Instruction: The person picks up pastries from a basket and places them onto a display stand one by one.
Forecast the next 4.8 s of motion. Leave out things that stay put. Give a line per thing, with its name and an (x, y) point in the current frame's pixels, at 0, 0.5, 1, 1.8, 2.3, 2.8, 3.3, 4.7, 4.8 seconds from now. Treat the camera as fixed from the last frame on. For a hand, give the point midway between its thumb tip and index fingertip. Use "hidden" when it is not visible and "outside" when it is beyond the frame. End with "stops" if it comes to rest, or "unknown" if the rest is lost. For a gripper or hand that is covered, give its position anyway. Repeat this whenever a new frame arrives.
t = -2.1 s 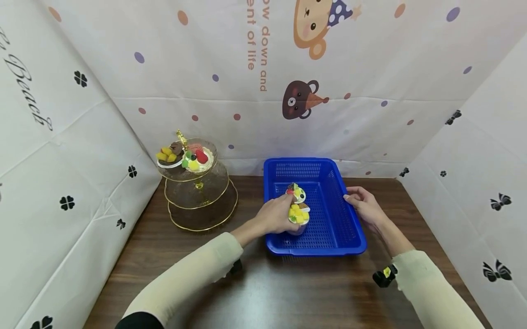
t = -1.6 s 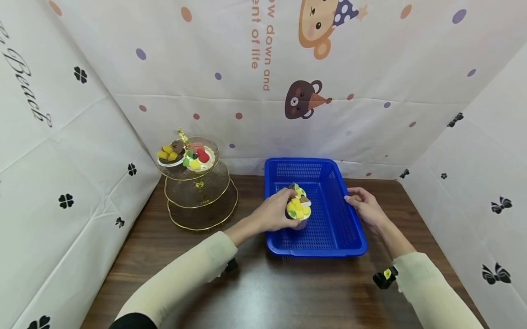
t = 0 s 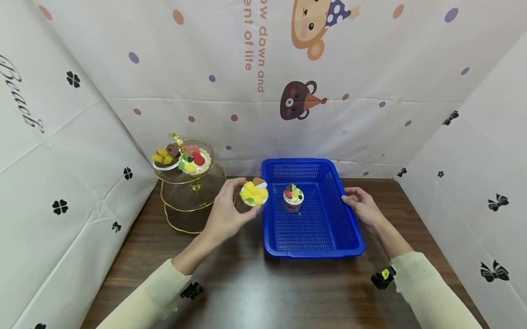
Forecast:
cupcake with yellow mango topping: (253, 196) (232, 192) (215, 194) (197, 193) (184, 191) (175, 190) stops
left hand: (254, 195) (231, 191) (214, 194) (194, 193) (180, 189) (172, 185) (173, 184) (173, 191) (174, 192)

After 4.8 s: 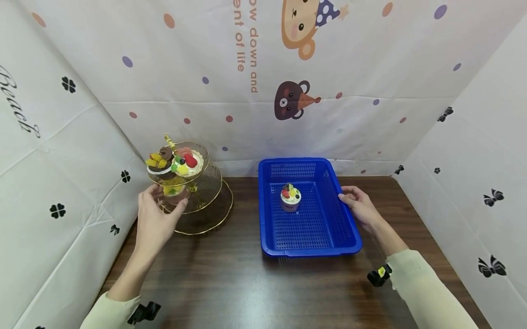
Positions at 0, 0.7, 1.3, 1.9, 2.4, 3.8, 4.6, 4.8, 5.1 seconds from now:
left hand: (170, 193) (209, 206) (251, 196) (274, 186) (289, 181) (297, 187) (295, 193) stops

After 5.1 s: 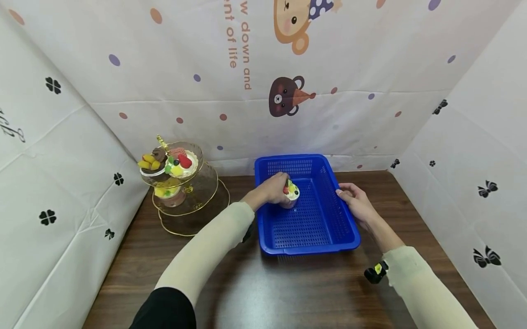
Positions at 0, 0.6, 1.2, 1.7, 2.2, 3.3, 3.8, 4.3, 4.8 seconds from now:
cupcake with white cream and mixed fruit: (289, 195) (293, 184) (289, 171) (279, 171) (260, 170) (215, 187) (203, 192) (195, 192) (192, 190)
left hand: (292, 190) (296, 178) (291, 166) (282, 166) (261, 166) (215, 185) (201, 190) (193, 189) (190, 188)

